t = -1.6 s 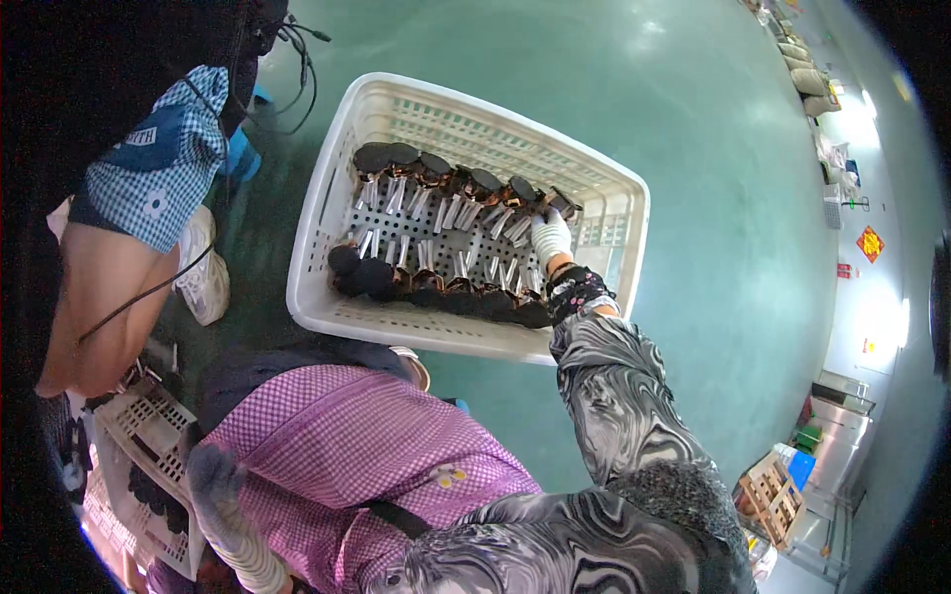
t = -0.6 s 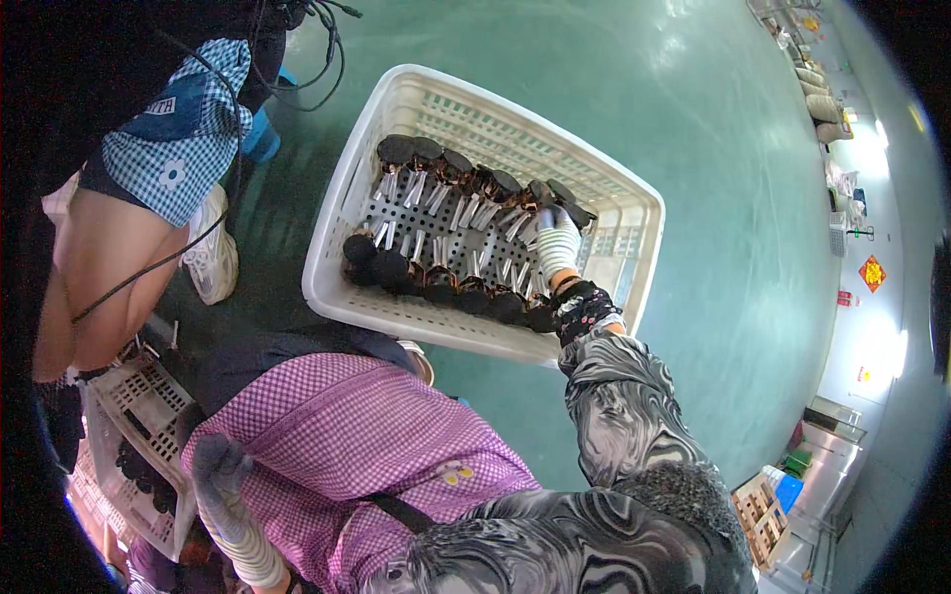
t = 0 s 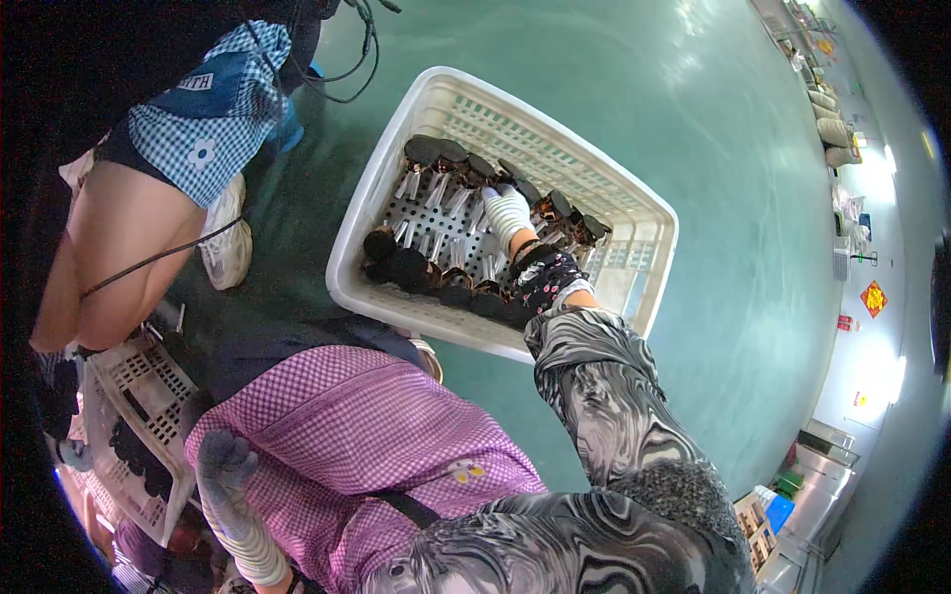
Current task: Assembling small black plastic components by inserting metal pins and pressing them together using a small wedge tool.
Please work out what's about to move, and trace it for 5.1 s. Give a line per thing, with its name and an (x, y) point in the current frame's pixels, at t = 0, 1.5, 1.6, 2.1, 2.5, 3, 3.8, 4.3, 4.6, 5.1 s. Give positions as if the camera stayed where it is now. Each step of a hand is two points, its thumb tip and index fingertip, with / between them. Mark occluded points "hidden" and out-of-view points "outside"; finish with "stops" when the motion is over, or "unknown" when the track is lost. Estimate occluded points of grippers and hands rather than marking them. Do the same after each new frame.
left hand: (211, 484)/(216, 441) (172, 499)/(169, 478) (173, 497)/(173, 480) (282, 445)/(281, 442) (207, 478)/(201, 476) unknown
right hand: (490, 189)/(501, 189) (497, 207)/(478, 200) (481, 218)/(464, 206) (295, 311)/(315, 280) (257, 346)/(290, 306) (259, 344)/(284, 324) (314, 337)/(336, 315) (319, 329)/(353, 295) (351, 308)/(379, 284) (340, 311)/(358, 297)

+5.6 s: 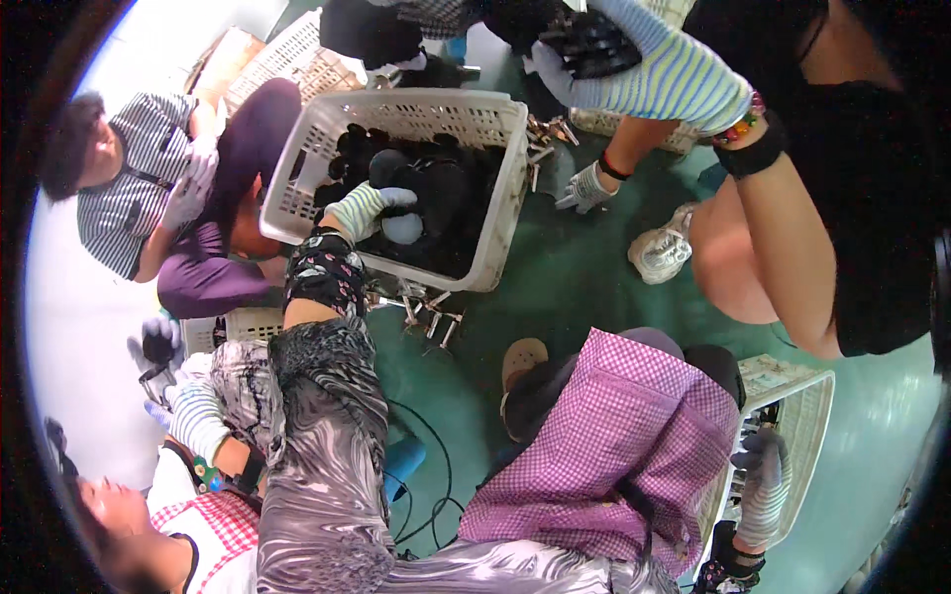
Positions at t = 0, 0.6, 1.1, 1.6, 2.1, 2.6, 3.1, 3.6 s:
bunch of black oval discs: (422, 193) (455, 258) (621, 515) (631, 500) stops
left hand: (415, 200)/(418, 192) (460, 285)/(497, 239) (611, 543)/(644, 492) (619, 487)/(649, 448) (442, 218)/(439, 199) (515, 197)/(476, 160) (505, 219)/(504, 189) (482, 249)/(482, 229)
right hand: (777, 444)/(762, 432) (728, 452)/(731, 428) (716, 418)/(723, 409) (729, 425)/(736, 408) (676, 513)/(688, 493) (670, 509)/(681, 491) (674, 494)/(686, 474) (670, 503)/(684, 483)

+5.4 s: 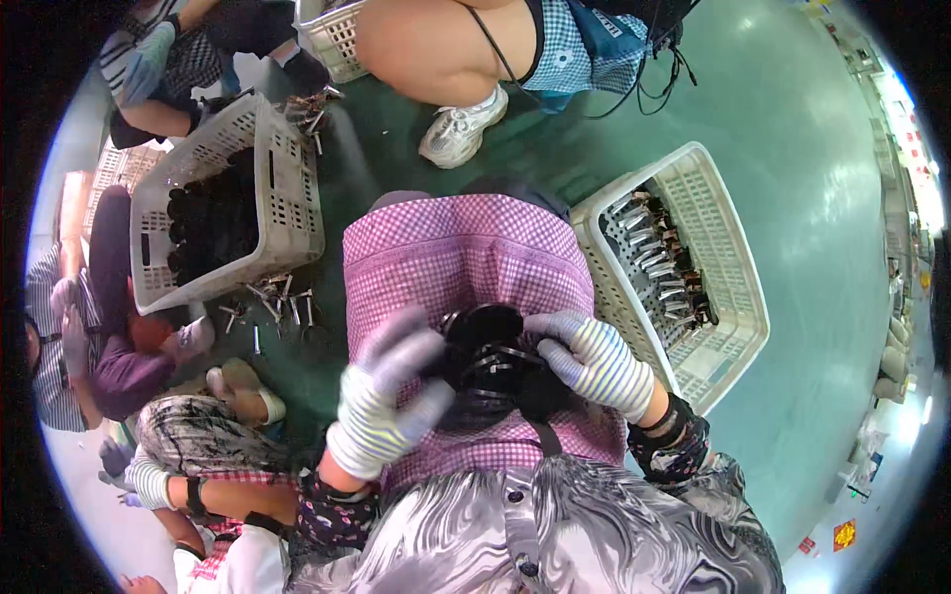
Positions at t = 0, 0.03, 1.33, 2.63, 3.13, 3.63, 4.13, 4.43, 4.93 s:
forked metal spring clip: hidden hidden hidden (338, 305) (526, 311) (667, 290) (632, 373) (493, 409) (478, 404)
black oval disc stack: hidden hidden hidden hidden hidden hidden (483, 374) (413, 345) (425, 350)
left hand: (444, 390)/(438, 335) (429, 372)/(418, 320) (326, 334)/(311, 313) (342, 314)/(333, 299) (513, 409)/(540, 395) (562, 400)/(586, 368) (503, 441)/(476, 305) (372, 377)/(447, 278) (381, 382)/(459, 289)
right hand: (551, 350)/(537, 328) (551, 349)/(538, 328) (588, 251)/(590, 223) (627, 257)/(620, 219) (535, 390)/(501, 310) (665, 322)/(669, 303) (625, 385)/(608, 346) (562, 450)/(500, 457) (506, 435)/(481, 448)

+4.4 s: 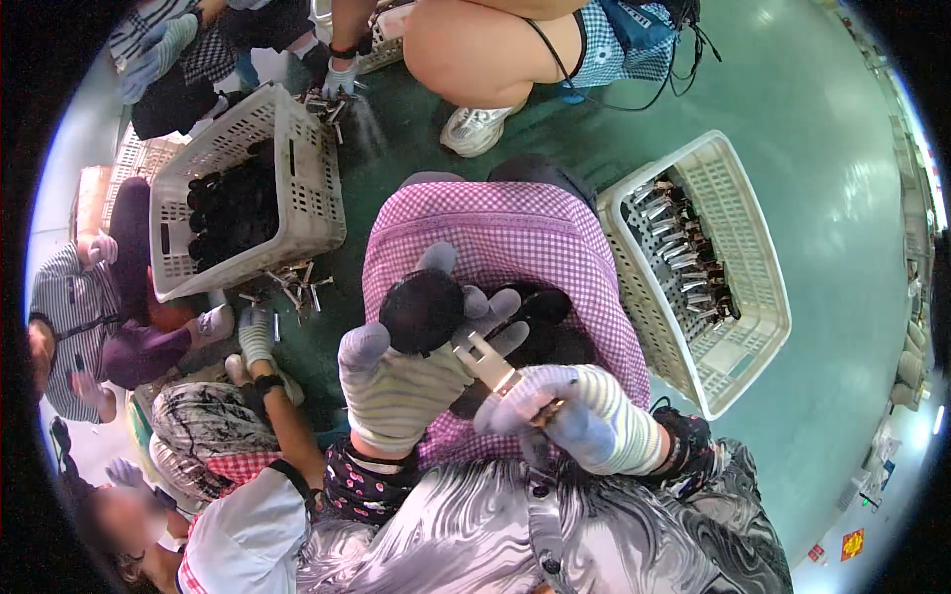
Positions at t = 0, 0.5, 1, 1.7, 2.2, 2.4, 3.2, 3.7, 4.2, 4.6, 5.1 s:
forked metal spring clip: (498, 374) (486, 373) (483, 352) (593, 247) (728, 320) (707, 313) (695, 299) (690, 290) (690, 281) (708, 305) (711, 300)
black oval disc stack: (422, 310) (434, 316) (463, 328) (696, 316) (741, 312) hidden hidden hidden hidden (722, 303) (721, 300)
left hand: (381, 338)/(458, 249) (390, 344)/(469, 260) (420, 340)/(480, 281) (353, 302)/(379, 244) (357, 284)/(389, 234) (351, 276)/(376, 239) (450, 307)/(453, 263) (440, 310)/(443, 267) (367, 293)/(381, 255) (353, 257)/(366, 223) (377, 260)/(375, 230)
right hand: (564, 415)/(505, 426) (511, 403)/(488, 418) (492, 355)/(507, 411) (593, 271)/(564, 289) (728, 317)/(730, 315) (701, 324)/(702, 322) (690, 308)/(692, 299) (689, 302)/(690, 295) (685, 292)/(685, 288) (705, 303)/(704, 305) (704, 286)/(701, 290)

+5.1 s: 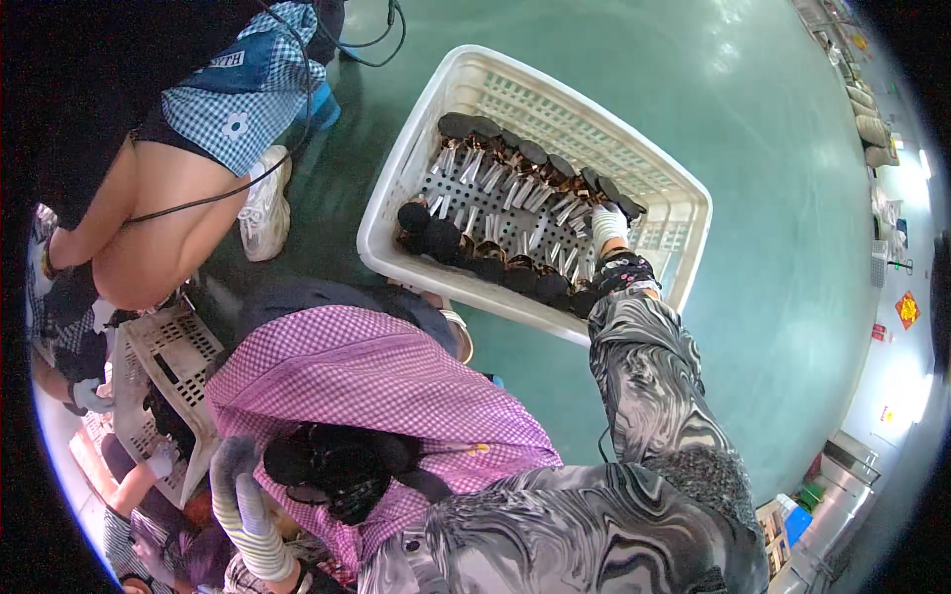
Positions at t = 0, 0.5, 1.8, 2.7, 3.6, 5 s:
forked metal spring clip: hidden hidden hidden (287, 486) (356, 442) (316, 445)
left hand: (243, 479)/(234, 446) (213, 486)/(205, 455) (341, 379)/(341, 380) (270, 499)/(257, 495) (328, 460)/(295, 415) (373, 512)/(316, 460)
right hand: (596, 201)/(598, 203) (611, 197)/(602, 190) (425, 214)/(429, 188) (328, 495)/(255, 475) (394, 484)/(376, 474) (341, 494)/(336, 470)

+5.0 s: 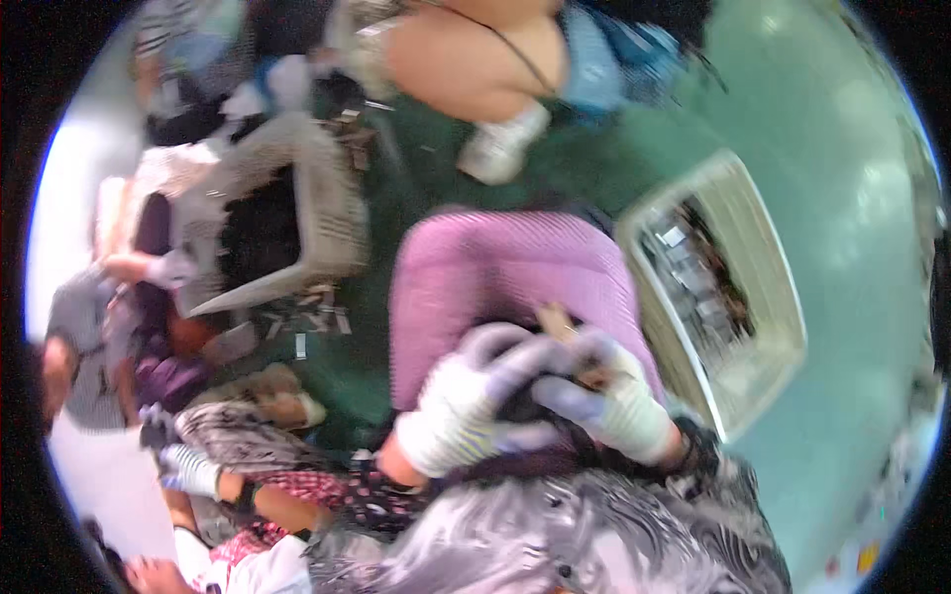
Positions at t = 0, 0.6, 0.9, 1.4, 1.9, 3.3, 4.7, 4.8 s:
forked metal spring clip: (565, 334) (569, 340) (564, 344) (553, 348) (526, 369) (500, 398) (740, 262) (714, 280)
black oval disc stack: hidden hidden hidden (456, 351) (453, 355) (476, 365) hidden hidden
left hand: (548, 429)/(563, 346) (507, 357)/(506, 307) (512, 340)/(524, 303) (460, 356)/(462, 317) (455, 370)/(468, 330) (406, 342)/(514, 327) (378, 321)/(398, 269) (382, 316)/(405, 269)
right hand: (546, 393)/(561, 368) (563, 394)/(564, 374) (570, 402)/(559, 376) (565, 405)/(552, 375) (552, 444)/(514, 405) (529, 402)/(513, 447) (730, 269)/(725, 275) (714, 292)/(717, 293)

